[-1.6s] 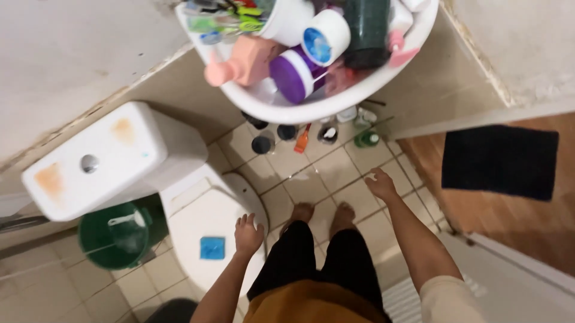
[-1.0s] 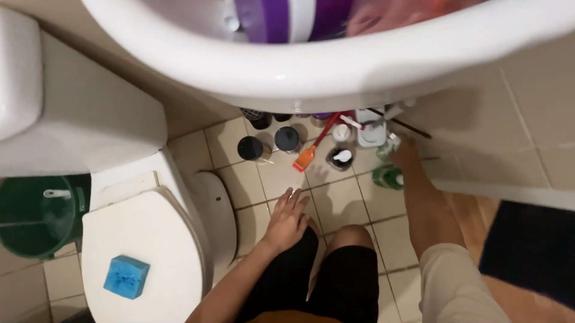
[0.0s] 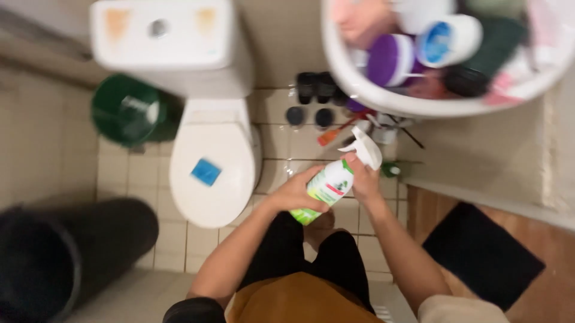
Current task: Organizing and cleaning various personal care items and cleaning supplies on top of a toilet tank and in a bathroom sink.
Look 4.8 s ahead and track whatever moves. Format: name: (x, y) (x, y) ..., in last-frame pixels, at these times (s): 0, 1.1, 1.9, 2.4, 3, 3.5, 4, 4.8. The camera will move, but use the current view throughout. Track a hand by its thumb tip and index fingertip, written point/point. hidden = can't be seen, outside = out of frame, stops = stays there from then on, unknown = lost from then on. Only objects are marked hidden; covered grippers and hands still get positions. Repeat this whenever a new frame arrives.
white and green spray bottle: (323, 190) (198, 185) (173, 188) (186, 184) (191, 180) stops
white trigger spray head with tube: (365, 147) (219, 73) (202, 140) stops
green dish soap bottle: (390, 170) (390, 170) (390, 170) (390, 170) (386, 161) (368, 173) (262, 194) (212, 228)
left hand: (327, 212)/(330, 169) (205, 185)/(192, 159) (182, 188)/(158, 187) (196, 183)/(169, 180) (203, 183)/(164, 201) (250, 205)/(219, 198) (273, 202)/(232, 185) (192, 241)/(171, 219)
right hand: (349, 151)/(342, 156) (207, 86)/(206, 86) (216, 143)/(205, 134) (315, 159)/(321, 151) (389, 162)/(394, 157) (367, 177)/(372, 166) (244, 211)/(249, 197) (150, 205)/(153, 188)

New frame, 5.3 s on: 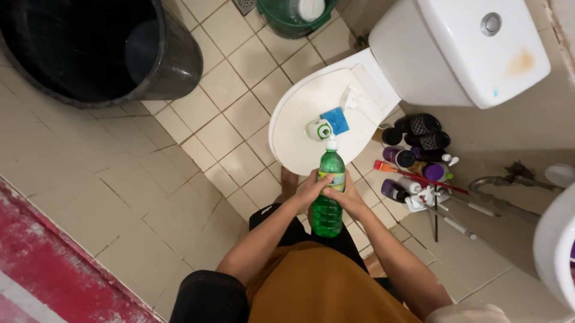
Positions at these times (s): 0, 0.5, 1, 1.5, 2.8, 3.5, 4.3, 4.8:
green dish soap bottle: (329, 193) (347, 192) (356, 190) (359, 188) (364, 187) (362, 187) stops
left hand: (338, 174)/(328, 169) (347, 164)/(338, 166) (346, 169)/(338, 174) (347, 166)/(342, 175) (351, 167)/(346, 178) stops
right hand: (318, 190)/(330, 166) (334, 188)/(341, 167) (349, 183)/(358, 165) (341, 182)/(349, 162) (347, 183)/(349, 166) (338, 184)/(342, 170) (342, 183)/(350, 169) (341, 183)/(347, 166)

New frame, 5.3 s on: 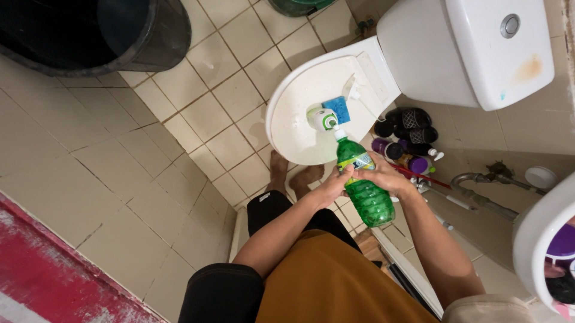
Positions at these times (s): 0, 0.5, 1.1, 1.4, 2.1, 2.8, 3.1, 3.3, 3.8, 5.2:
green dish soap bottle: (364, 182) (364, 182) (368, 186) (369, 189) (371, 187) (467, 281) (482, 296) (450, 270) (405, 224) hidden
left hand: (357, 162)/(350, 166) (355, 162)/(350, 166) (355, 162)/(350, 165) (354, 162)/(350, 167) (361, 188)/(344, 162) (383, 245)/(406, 234) (424, 266)/(434, 241) (400, 232)/(406, 215) (368, 195)/(370, 185) (343, 139)/(309, 108)
right hand: (348, 174)/(352, 155) (349, 173)/(352, 155) (349, 174)/(353, 157) (356, 171)/(359, 156) (344, 179)/(352, 151) (399, 251)/(409, 248) (400, 248)/(406, 249) (388, 232)/(392, 232) (375, 210)/(377, 212) (366, 114)/(363, 110)

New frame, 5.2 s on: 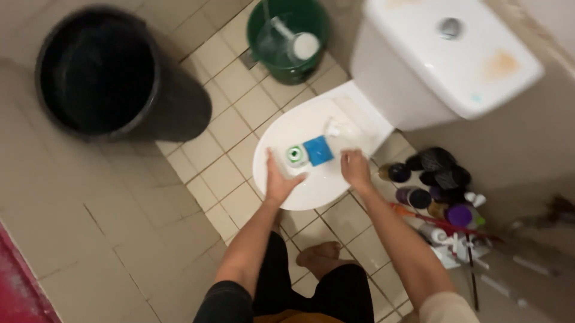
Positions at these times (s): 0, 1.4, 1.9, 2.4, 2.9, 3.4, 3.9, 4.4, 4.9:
white and green spray bottle: (296, 156) (280, 144) (288, 163) (283, 165) (278, 166) (279, 163) (295, 209) outside outside
white trigger spray head with tube: (333, 129) hidden hidden hidden hidden hidden (383, 195) outside outside
left hand: (306, 178)/(267, 150) (274, 171)/(275, 123) (281, 196)/(280, 148) (271, 197)/(274, 143) (263, 193)/(269, 141) (263, 190)/(271, 138) (287, 258)/(318, 177) outside outside

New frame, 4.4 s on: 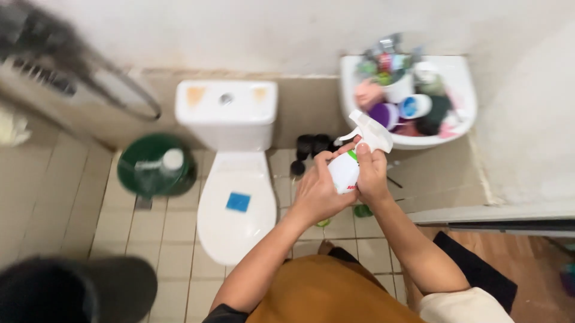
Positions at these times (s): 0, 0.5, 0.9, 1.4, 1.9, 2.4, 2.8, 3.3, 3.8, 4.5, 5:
white and green spray bottle: (340, 178) (403, 155) (387, 167) (321, 183) (217, 225) (177, 247) (199, 214) (209, 174) (185, 171) (189, 182) (181, 192)
white trigger spray head with tube: (370, 132) (464, 111) (441, 110) (349, 122) (230, 163) (191, 196) (228, 163) (217, 134) (203, 136) (200, 148) (193, 166)
left hand: (361, 193)/(332, 159) (388, 166)/(392, 167) (344, 169)/(363, 171) (290, 197)/(309, 185) (184, 236)/(217, 225) (150, 247)/(176, 245) (182, 231)/(179, 215) (173, 210)/(157, 194) (136, 199)/(136, 192) (146, 201)/(146, 197) (156, 184)/(158, 177)
right hand: (359, 144)/(347, 143) (458, 130)/(442, 133) (436, 124)/(411, 122) (342, 141)/(324, 139) (226, 178)/(209, 189) (176, 215)/(173, 221) (211, 172)/(206, 183) (205, 145)/(206, 143) (191, 145)/(193, 142) (190, 156)/(192, 154) (183, 171)/(186, 166)

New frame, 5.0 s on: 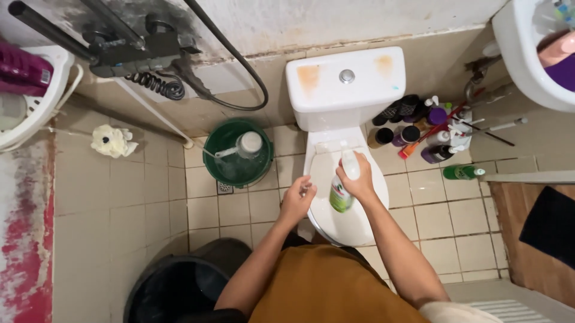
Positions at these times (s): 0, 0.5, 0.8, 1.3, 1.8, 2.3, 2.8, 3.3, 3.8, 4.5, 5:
white and green spray bottle: (341, 192) (334, 194) (332, 184) (329, 179) (329, 185) (334, 186) (363, 181) (336, 201) (358, 232) (362, 185) (338, 191)
white trigger spray head with tube: (349, 162) (350, 169) (348, 159) (342, 154) (343, 157) (347, 157) (388, 149) (336, 167) (361, 198) (402, 158) (369, 146)
left hand: (314, 187)/(308, 177) (290, 180)/(286, 175) (278, 184)/(273, 180) (279, 183)/(274, 179) (285, 174)/(282, 167) (289, 172)/(285, 164) (302, 172)/(298, 163) (297, 179)/(293, 171) (312, 189)/(306, 180) (330, 209)/(320, 181) (344, 207)/(330, 164)
right hand: (338, 169)/(341, 163) (339, 173)/(340, 169) (337, 164)/(336, 160) (331, 160)/(331, 153) (332, 164)/(331, 155) (335, 163)/(336, 156) (371, 153)/(378, 148) (326, 175)/(330, 162) (352, 206)/(354, 199) (375, 161)/(381, 152) (345, 157)/(346, 154)

